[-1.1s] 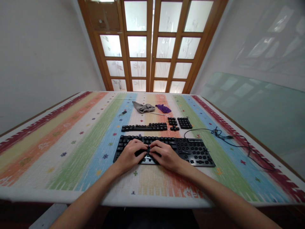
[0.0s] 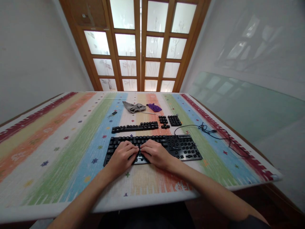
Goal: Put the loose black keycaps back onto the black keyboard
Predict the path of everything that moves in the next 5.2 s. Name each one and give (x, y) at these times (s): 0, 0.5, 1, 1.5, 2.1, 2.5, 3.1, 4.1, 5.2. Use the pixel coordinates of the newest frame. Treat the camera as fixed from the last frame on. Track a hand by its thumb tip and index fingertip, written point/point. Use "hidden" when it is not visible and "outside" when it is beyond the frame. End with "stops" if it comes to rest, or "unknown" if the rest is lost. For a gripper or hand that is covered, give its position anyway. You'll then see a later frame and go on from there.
left hand: (137, 152)/(140, 152) (137, 153)/(139, 154) (137, 153)/(139, 154) (137, 154)/(141, 151) (140, 160)/(142, 144) (139, 160)/(142, 144) (140, 160)/(144, 147) stops
right hand: (141, 151)/(140, 154) (141, 151)/(142, 154) (142, 151)/(142, 155) (142, 151)/(142, 152) (142, 150)/(141, 152) (142, 152)/(143, 156) (141, 155)/(143, 156) (141, 141)/(144, 145) (141, 123)/(140, 124)

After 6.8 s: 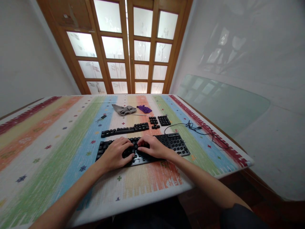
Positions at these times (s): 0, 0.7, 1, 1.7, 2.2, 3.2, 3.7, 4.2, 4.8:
small black keycap: hidden hidden hidden hidden hidden hidden (136, 125) (134, 122) (141, 148)
left hand: (133, 153)/(134, 148) (136, 153)/(136, 151) (136, 152)/(136, 151) (136, 152)/(137, 151) (135, 152)/(137, 150) (137, 155)/(140, 151) (142, 163)/(142, 145) (142, 165)/(141, 143) (139, 155)/(141, 145)
right hand: (139, 149)/(138, 146) (136, 151)/(137, 152) (137, 152)/(137, 153) (138, 151)/(138, 154) (139, 151)/(138, 155) (140, 148)/(139, 151) (136, 125)/(135, 126) (134, 123)/(133, 122) (143, 150)/(142, 148)

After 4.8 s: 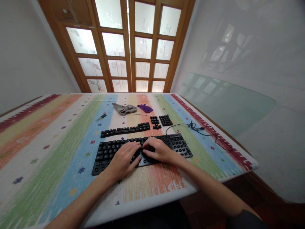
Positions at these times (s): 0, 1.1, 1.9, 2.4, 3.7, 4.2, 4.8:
small black keycap: hidden hidden hidden hidden hidden (137, 123) (144, 144)
left hand: (140, 157)/(142, 147) (140, 154)/(141, 152) (140, 153)/(141, 152) (140, 154)/(142, 154) (142, 158)/(148, 150) (142, 157)/(146, 145) (139, 153)/(144, 147)
right hand: (144, 151)/(143, 150) (144, 154)/(140, 155) (142, 156)/(142, 156) (139, 160)/(142, 159) (140, 124)/(138, 125) (139, 124)/(137, 123) (145, 145)/(145, 140)

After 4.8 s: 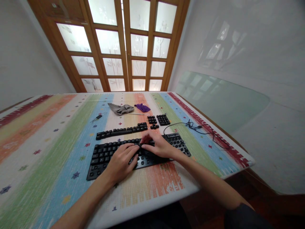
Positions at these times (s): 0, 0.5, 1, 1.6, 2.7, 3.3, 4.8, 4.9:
small black keycap: hidden hidden hidden hidden hidden (136, 121) (147, 150) (147, 151)
left hand: (136, 155)/(141, 148) (138, 152)/(142, 150) (141, 156)/(145, 155) (141, 158)/(146, 154) (140, 159)/(147, 153) (139, 158)/(145, 151) (142, 154)/(145, 152) (142, 154)/(145, 152)
right hand: (142, 146)/(142, 141) (144, 153)/(143, 153) (144, 153)/(144, 155) (144, 153)/(144, 154) (137, 123)/(136, 123) (136, 122)/(134, 123) (150, 152)/(148, 152) (149, 152)/(148, 154)

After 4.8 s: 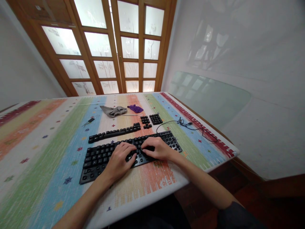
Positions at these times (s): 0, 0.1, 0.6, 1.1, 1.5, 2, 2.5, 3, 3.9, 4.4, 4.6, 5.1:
small black keycap: hidden hidden hidden hidden hidden hidden hidden (134, 120) (145, 149) (145, 148) (145, 148) hidden
left hand: (135, 154)/(138, 151) (136, 154)/(138, 151) (135, 154)/(139, 151) (136, 155)/(141, 151) (137, 157)/(142, 150) (140, 161)/(145, 150) (141, 163)/(145, 151) (141, 163)/(145, 150) (140, 160)/(143, 149) (141, 160)/(144, 149) (141, 161)/(146, 149) (143, 163)/(148, 153)
right hand: (143, 150)/(141, 151) (142, 151)/(141, 152) (143, 152)/(139, 152) (142, 153)/(142, 155) (142, 153)/(143, 155) (140, 135)/(140, 137) (135, 124)/(135, 124) (135, 120)/(133, 120) (147, 149)/(146, 151) (148, 148)/(146, 152) (148, 148)/(146, 152) (147, 157)/(141, 150)

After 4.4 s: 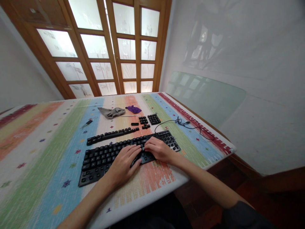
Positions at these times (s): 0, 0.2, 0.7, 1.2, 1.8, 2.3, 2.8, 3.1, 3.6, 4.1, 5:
long black keycap: (135, 124) (135, 124) (135, 124) (135, 124) (133, 124) (134, 123) (132, 122) (136, 134) (144, 152) (147, 153) (147, 152)
left hand: (140, 160)/(143, 150) (140, 161)/(145, 149) (142, 163)/(146, 153) (143, 165)/(146, 153) (141, 165)/(144, 151) (141, 165)/(145, 151) (141, 165)/(144, 151) (139, 161)/(141, 148) (143, 156)/(144, 152) stops
right hand: (146, 149)/(144, 152) (146, 148)/(144, 152) (145, 158)/(139, 150) (144, 156)/(142, 153) (133, 126)/(133, 126) (135, 124)/(133, 124) (134, 124)/(130, 123) (137, 134)/(135, 134) (145, 152)/(144, 151) (150, 156)/(148, 152) (150, 153)/(148, 152)

